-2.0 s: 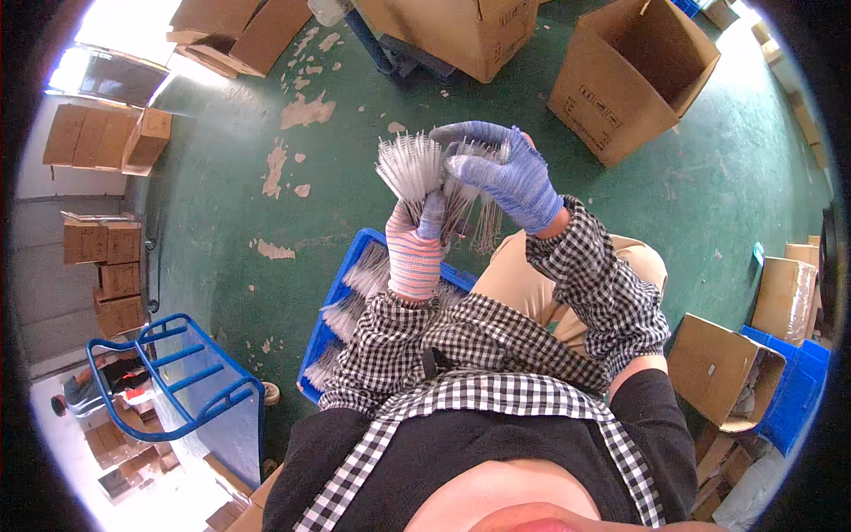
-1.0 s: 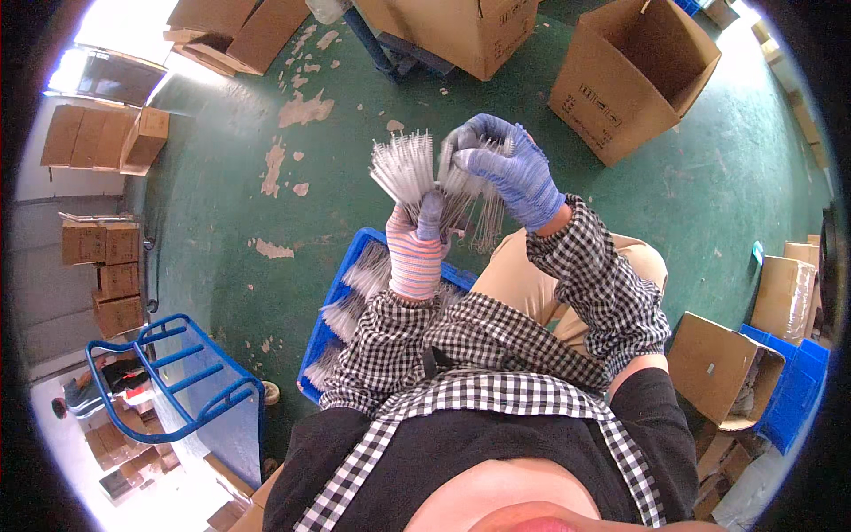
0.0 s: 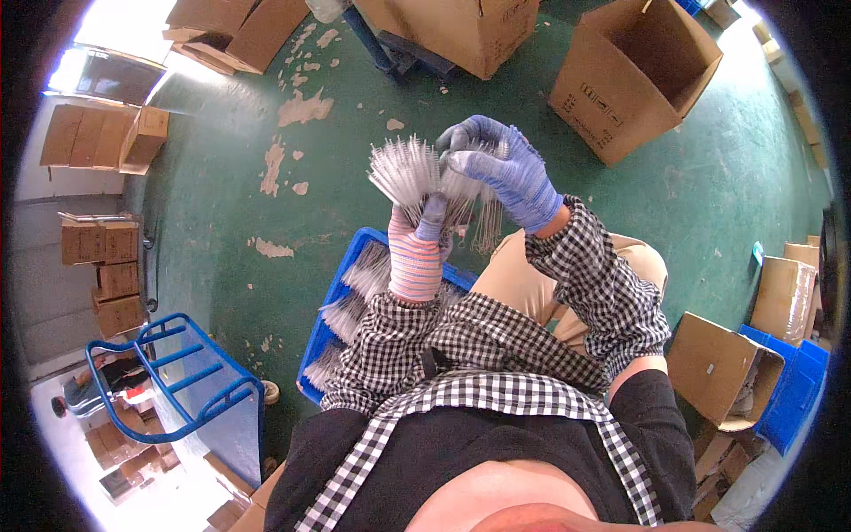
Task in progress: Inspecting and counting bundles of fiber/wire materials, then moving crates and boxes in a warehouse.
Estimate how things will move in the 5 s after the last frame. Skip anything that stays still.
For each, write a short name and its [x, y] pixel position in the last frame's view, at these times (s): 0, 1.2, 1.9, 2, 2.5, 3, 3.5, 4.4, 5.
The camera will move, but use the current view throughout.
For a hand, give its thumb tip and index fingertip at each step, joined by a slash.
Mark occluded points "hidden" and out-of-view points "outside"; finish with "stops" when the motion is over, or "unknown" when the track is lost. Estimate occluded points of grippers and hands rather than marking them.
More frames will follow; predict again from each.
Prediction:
bundle of thin wire brushes with white bristles: [439, 182] [445, 188] [450, 188] [448, 189] [452, 187] [457, 193] stops
left hand: [437, 198]/[429, 176] [450, 205]/[451, 187] [441, 197]/[440, 181] [443, 199]/[441, 183] [437, 195]/[442, 185] [432, 198]/[444, 185] [431, 199]/[453, 196] [432, 204]/[456, 201] [444, 209]/[461, 200]
right hand: [455, 160]/[455, 150] [456, 176]/[441, 150] [458, 163]/[455, 140] [453, 161]/[449, 140] [458, 152]/[457, 142] [460, 163]/[459, 146] [457, 161]/[440, 133] [454, 162]/[453, 150] [447, 169]/[437, 145]

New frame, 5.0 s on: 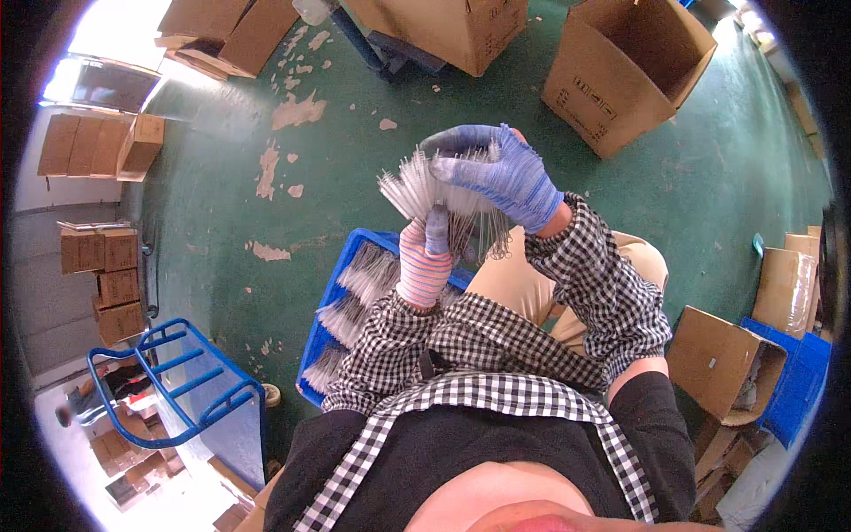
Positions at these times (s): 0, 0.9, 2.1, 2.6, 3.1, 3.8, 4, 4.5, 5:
left hand: [439, 212]/[457, 202] [423, 206]/[430, 186] [414, 195]/[431, 188] [424, 199]/[437, 185] [429, 197]/[438, 186] [430, 200]/[438, 187] [429, 199]/[444, 193] [441, 200]/[454, 190] [448, 204]/[458, 192]
right hand: [441, 172]/[431, 148] [446, 164]/[437, 151] [448, 163]/[446, 148] [444, 163]/[435, 135] [448, 161]/[446, 144] [450, 161]/[448, 150] [450, 167]/[443, 149] [461, 172]/[448, 154] [461, 182]/[472, 165]

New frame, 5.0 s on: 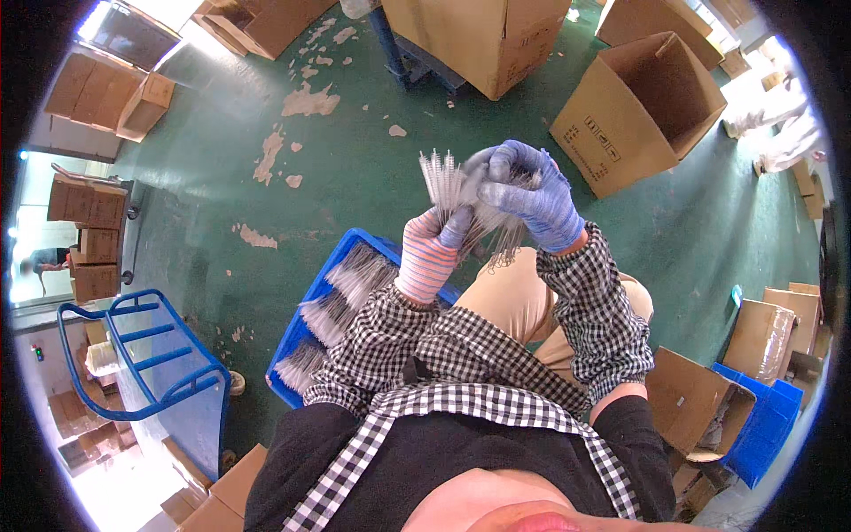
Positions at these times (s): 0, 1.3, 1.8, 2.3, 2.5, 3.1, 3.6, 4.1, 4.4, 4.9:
bundle of thin wire brushes with white bristles: [481, 207] [499, 212] [499, 213] [503, 215] [500, 217] [518, 213] [558, 190] [557, 195] [540, 215] [468, 231]
left hand: [465, 213]/[473, 204] [488, 215]/[499, 215] [486, 213]/[497, 212] [490, 224]/[502, 219] [488, 221]/[501, 222] [497, 209]/[491, 176] [468, 178]/[472, 166] [381, 245]/[385, 237] [387, 311]/[395, 305] [438, 257]/[491, 263]
right hand: [490, 191]/[501, 179] [505, 192]/[478, 144] [500, 193]/[492, 173] [508, 216]/[504, 189] [501, 216]/[499, 193] [517, 177]/[521, 166] [571, 147]/[576, 148] [589, 138]/[592, 140] [561, 159]/[569, 161] [496, 280]/[499, 248]

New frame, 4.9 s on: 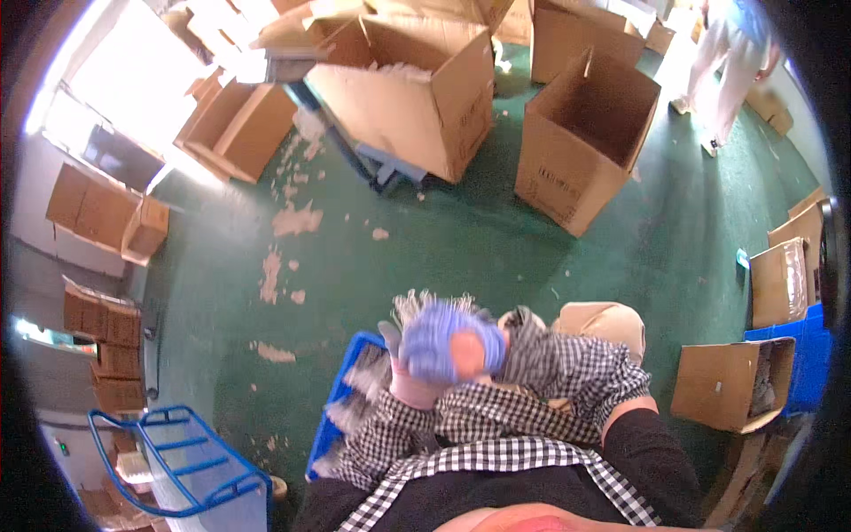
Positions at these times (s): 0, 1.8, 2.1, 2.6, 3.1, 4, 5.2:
bundle of thin wire brushes with white bristles: [428, 314] [409, 400] [364, 333] [336, 347] [338, 341] [343, 342] [335, 350]
left hand: [407, 342]/[456, 336] [445, 351]/[446, 328] [377, 338]/[372, 325] [345, 351]/[337, 342] [348, 344]/[337, 344] [351, 345]/[337, 342] [339, 349]/[330, 347]
right hand: [467, 349]/[457, 322] [409, 386]/[389, 366] [413, 328]/[402, 325] [467, 325]/[463, 318] [539, 280]/[542, 272] [514, 301]/[519, 290] [446, 350]/[442, 340]

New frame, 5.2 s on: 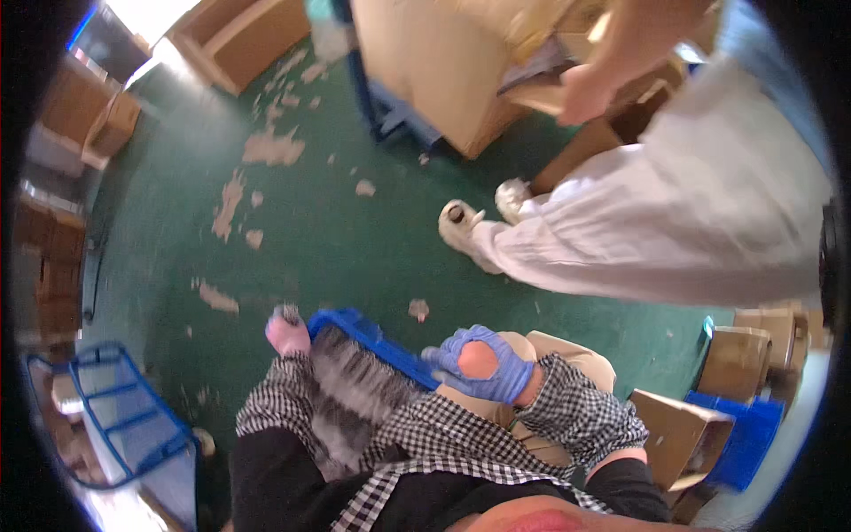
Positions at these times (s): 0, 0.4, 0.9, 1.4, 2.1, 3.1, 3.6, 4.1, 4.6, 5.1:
bundle of thin wire brushes with white bristles: [289, 317] [284, 328] [294, 292] outside hidden [81, 195] [87, 175] [103, 63] [129, 27] [151, 1]
left hand: [294, 316]/[283, 312] [292, 326]/[280, 315] [308, 286]/[295, 271] outside unknown
right hand: [445, 379]/[440, 364] [465, 360]/[456, 343] [494, 418]/[489, 409] outside unknown

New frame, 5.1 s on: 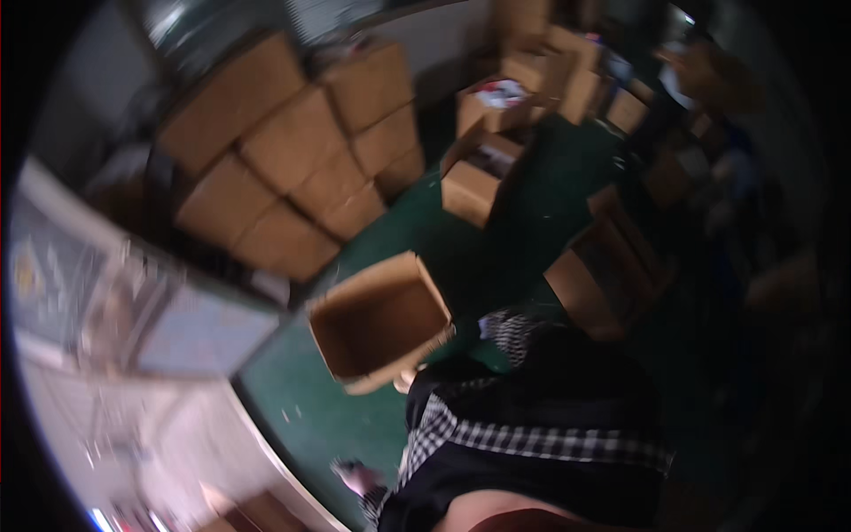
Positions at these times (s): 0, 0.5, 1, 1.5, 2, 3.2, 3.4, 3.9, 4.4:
bundle of thin wire brushes with white bristles: [346, 469] [290, 463] [243, 506] [230, 504] [178, 504] [126, 526] outside hidden hidden
left hand: [355, 459]/[344, 453] [297, 458]/[289, 461] [240, 495]/[245, 498] [219, 488]/[228, 495] [174, 497]/[180, 503] [125, 525]/[125, 527] outside unknown
right hand: [461, 340]/[461, 335] [315, 332]/[315, 332] [256, 372]/[259, 368] [171, 387]/[174, 383] [151, 408]/[155, 405] [120, 427]/[122, 424] [130, 439]/[131, 434] [111, 505]/[111, 505] unknown

